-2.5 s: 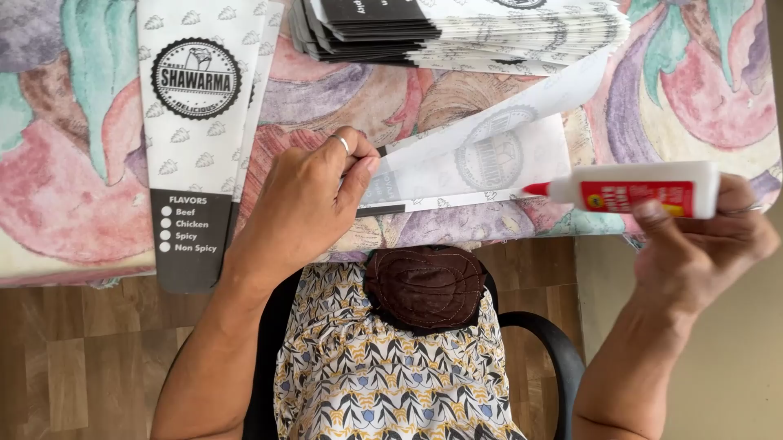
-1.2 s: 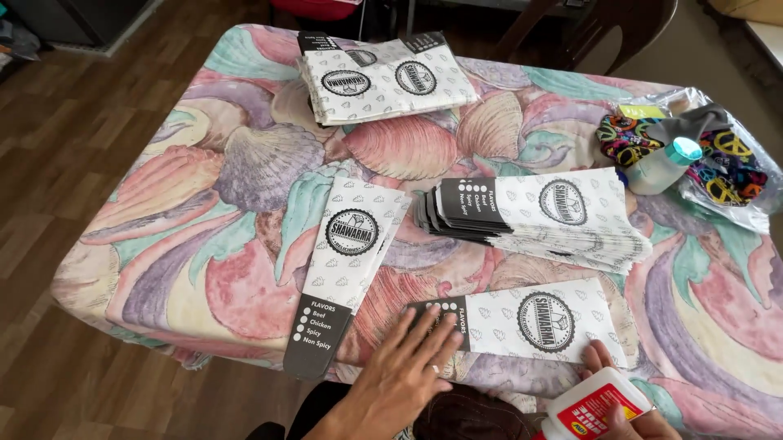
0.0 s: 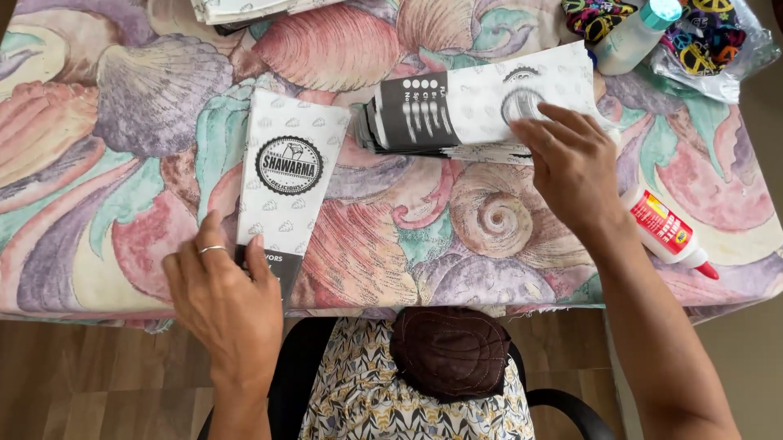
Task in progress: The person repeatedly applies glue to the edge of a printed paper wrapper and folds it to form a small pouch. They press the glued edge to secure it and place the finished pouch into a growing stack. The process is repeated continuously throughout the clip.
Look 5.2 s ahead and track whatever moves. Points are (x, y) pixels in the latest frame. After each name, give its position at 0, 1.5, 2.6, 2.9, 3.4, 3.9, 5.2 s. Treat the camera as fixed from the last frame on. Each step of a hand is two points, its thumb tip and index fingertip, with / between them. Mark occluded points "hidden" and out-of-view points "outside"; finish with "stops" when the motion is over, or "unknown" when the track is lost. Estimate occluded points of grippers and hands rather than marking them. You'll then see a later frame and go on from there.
white glue bottle with red nozzle: (664, 227) (626, 245) (440, 247) (470, 304) (668, 247) (662, 219) (639, 242)
printed shawarma paper wrapper: (483, 101) (477, 224) (470, 215) (458, 226) (460, 222) (313, 193) (283, 199)
printed shawarma paper wrapper: hidden (480, 103) (480, 103) (480, 103) (480, 103) (481, 91) (480, 217)
left hand: (256, 240)/(212, 215) (417, 220)/(411, 218) (412, 206)/(406, 224) (445, 288)/(449, 245) (452, 318)/(446, 246) (273, 238)/(249, 216) (435, 220)/(429, 213)
right hand: (533, 127)/(511, 128) (615, 256)/(645, 271) (440, 272)/(459, 235) (479, 314)/(465, 290) (680, 230)/(679, 238) (537, 124)/(529, 93) (630, 254)/(659, 238)

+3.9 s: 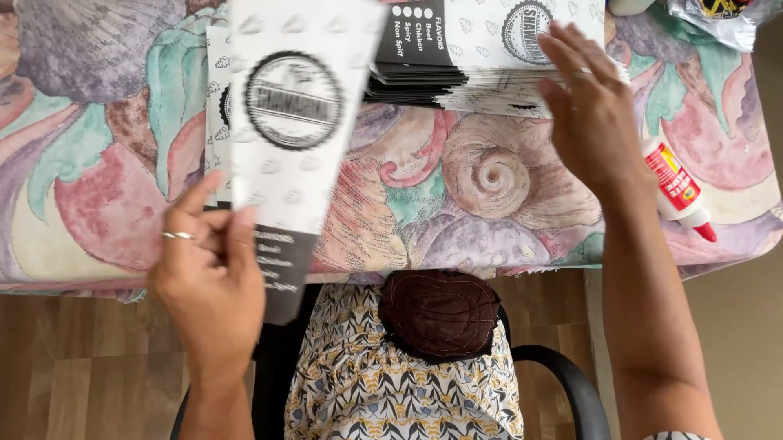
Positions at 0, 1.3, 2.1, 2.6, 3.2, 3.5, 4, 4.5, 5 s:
white glue bottle with red nozzle: (673, 183) (646, 208) (528, 210) (477, 254) (611, 253) (679, 196) (681, 187) (712, 198) (737, 208)
printed shawarma paper wrapper: (290, 153) (254, 160) (254, 160) (254, 160) (254, 160) (254, 160) (254, 160) hidden hidden
printed shawarma paper wrapper: (483, 34) (477, 181) (482, 173) (479, 179) (469, 180) (448, 204) (339, 149) (233, 146) (233, 146)
printed shawarma paper wrapper: hidden (490, 54) (490, 54) (490, 54) (490, 54) (490, 54) (498, 36) (477, 179) (477, 175)
left hand: (245, 206)/(216, 180) (428, 184)/(422, 176) (426, 177)/(420, 179) (439, 199)/(433, 190) (432, 274)/(421, 193) (391, 274)/(392, 224) (197, 212)/(184, 203) (228, 203)/(218, 200) (423, 211)/(424, 208)
right hand: (544, 76)/(538, 37) (632, 220)/(665, 203) (524, 224)/(547, 209) (481, 263)/(488, 192) (626, 249)/(611, 223) (677, 183)/(684, 170) (526, 72)/(524, 49) (615, 175)/(618, 167) (752, 216)/outside

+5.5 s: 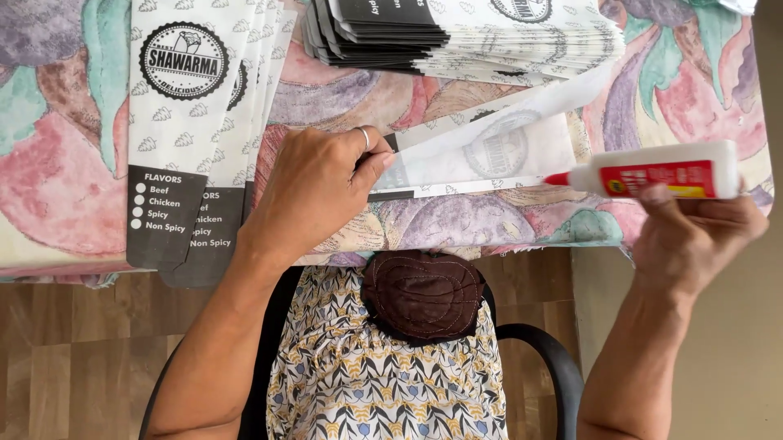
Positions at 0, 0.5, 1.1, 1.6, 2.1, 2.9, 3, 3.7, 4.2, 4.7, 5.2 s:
white glue bottle with red nozzle: (652, 175) (540, 178) (445, 263) (586, 222) (679, 183) (668, 177) (668, 177) (727, 180) (608, 193) (644, 204) (405, 180)
printed shawarma paper wrapper: (459, 153) (462, 149) (449, 156) (450, 155) (451, 161) (201, 132) stops
printed shawarma paper wrapper: (469, 12) (469, 12) (469, 12) (469, 12) (469, 12) (473, 54) (456, 144) (454, 159) (466, 156) (464, 158) (461, 152)
left hand: (392, 163)/(385, 157) (391, 155)/(380, 161) (416, 222)/(417, 179) (377, 261)/(348, 179) (428, 252)/(412, 197) (168, 160)/(123, 147) (268, 177)/(258, 164) (406, 193)/(416, 176) (406, 156)/(400, 157) (407, 149)/(396, 153) (408, 135)/(396, 152)
right hand: (636, 180)/(665, 186) (537, 196)/(561, 196) (456, 274)/(437, 236) (603, 219)/(583, 201) (688, 164)/(658, 172) (540, 83)/(535, 85) (509, 168)/(503, 166) (729, 178)/(748, 162) (597, 207)/(617, 212) (627, 210)/(658, 224) (395, 195)/(430, 173)

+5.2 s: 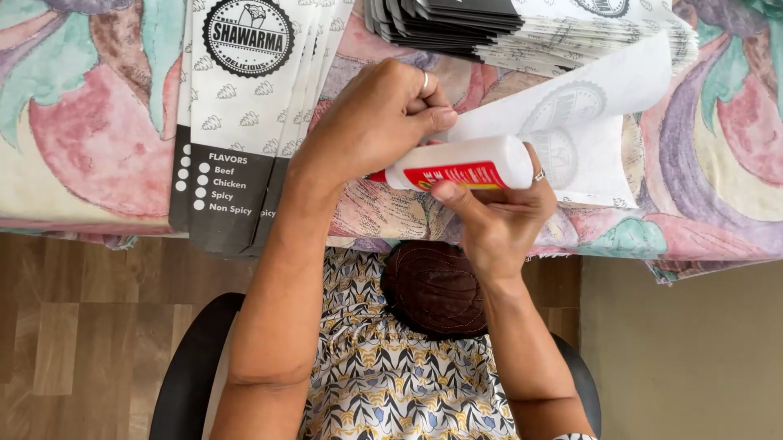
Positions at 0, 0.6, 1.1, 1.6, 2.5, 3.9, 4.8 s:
white glue bottle with red nozzle: (456, 166) (572, 246) (625, 249) (695, 190) (714, 192) (685, 189) (559, 178)
printed shawarma paper wrapper: (508, 144) (498, 156) (496, 153) (481, 199) (268, 115) stops
printed shawarma paper wrapper: (544, 10) (544, 10) (544, 10) (544, 10) (511, 144) (531, 144) (521, 135)
left hand: (455, 121)/(440, 138) (438, 236)/(457, 185) (461, 256)/(387, 146) (460, 247)/(479, 228) (435, 198)/(450, 168) (447, 148)/(447, 146) (453, 134)/(442, 133)
right hand: (436, 182)/(473, 162) (573, 250)/(571, 216) (634, 253)/(626, 224) (705, 180)/(740, 152) (593, 176)/(595, 171) (676, 196)/(716, 205) (557, 185)/(604, 184)

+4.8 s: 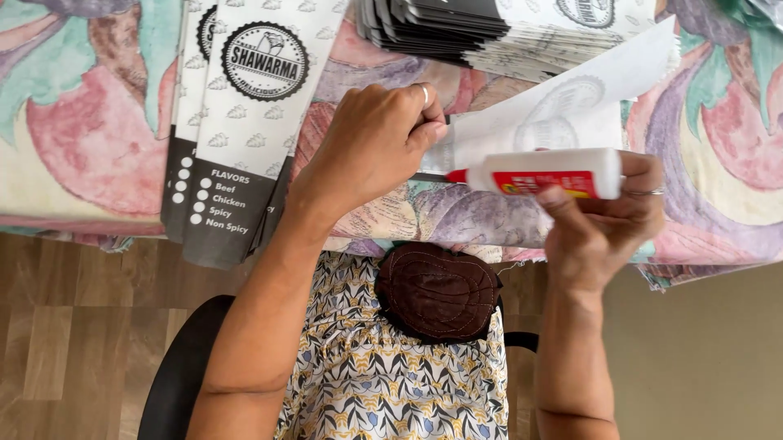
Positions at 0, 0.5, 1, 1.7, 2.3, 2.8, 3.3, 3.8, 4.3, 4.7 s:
white glue bottle with red nozzle: (542, 175) (652, 185) (716, 197) (716, 197) (716, 197) (716, 197) (716, 197) (716, 197) (716, 213) (738, 207)
printed shawarma paper wrapper: (508, 134) (501, 151) (494, 143) (495, 140) (490, 150) (475, 167) (368, 103) (259, 118) stops
printed shawarma paper wrapper: (532, 12) (532, 12) (532, 12) (532, 12) (532, 12) (532, 12) (547, 1) (474, 148) (492, 148) (503, 151)
left hand: (443, 134)/(432, 133) (437, 190)/(432, 177) (430, 183)/(438, 175) (430, 213)/(444, 175) (492, 197)/(478, 124) (483, 254)/(458, 146) (268, 122)/(252, 109) (373, 165)/(391, 157) (439, 204)/(442, 174) (427, 166)/(429, 170)
right hand: (543, 184)/(589, 182) (680, 181)/(703, 177) (583, 194)/(587, 187) (444, 240)/(449, 142) (553, 217)/(589, 136) (559, 163)/(608, 104) (574, 31)/(574, 1) (574, 175)/(576, 165) (691, 196)/(722, 203) (725, 214)/(765, 199)

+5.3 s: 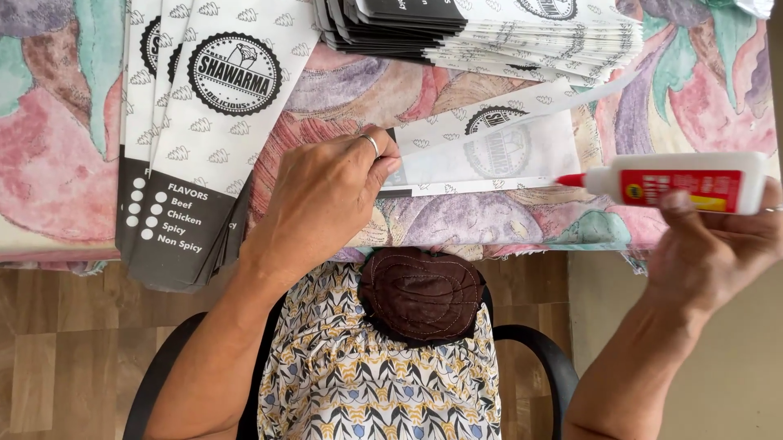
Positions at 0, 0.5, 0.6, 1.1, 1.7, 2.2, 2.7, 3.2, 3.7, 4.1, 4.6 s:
white glue bottle with red nozzle: (673, 183) (580, 182) (532, 182) (534, 169) (652, 155) stops
printed shawarma paper wrapper: (459, 149) (458, 150) (457, 142) (449, 141) (442, 145) (438, 143) (436, 143) (430, 172) (436, 182) (431, 183) (419, 223)
left hand: (392, 164)/(386, 163) (392, 150)/(383, 152) (387, 140)/(380, 151) (391, 174)/(392, 162) (381, 191)/(384, 188) (387, 194)/(381, 193) (378, 227)/(383, 187) (377, 238)/(371, 212) (442, 203)/(425, 159) (415, 236)/(320, 146) (397, 262)/(431, 242)
right hand: (665, 189)/(714, 199) (578, 194)/(621, 184) (533, 200)/(583, 164) (549, 188)/(600, 191) (533, 189)/(533, 184) (512, 179)/(510, 179) (459, 256)/(482, 176) (434, 213)/(437, 154) (500, 221)/(535, 135) (500, 220)/(536, 130) (517, 51)/outside

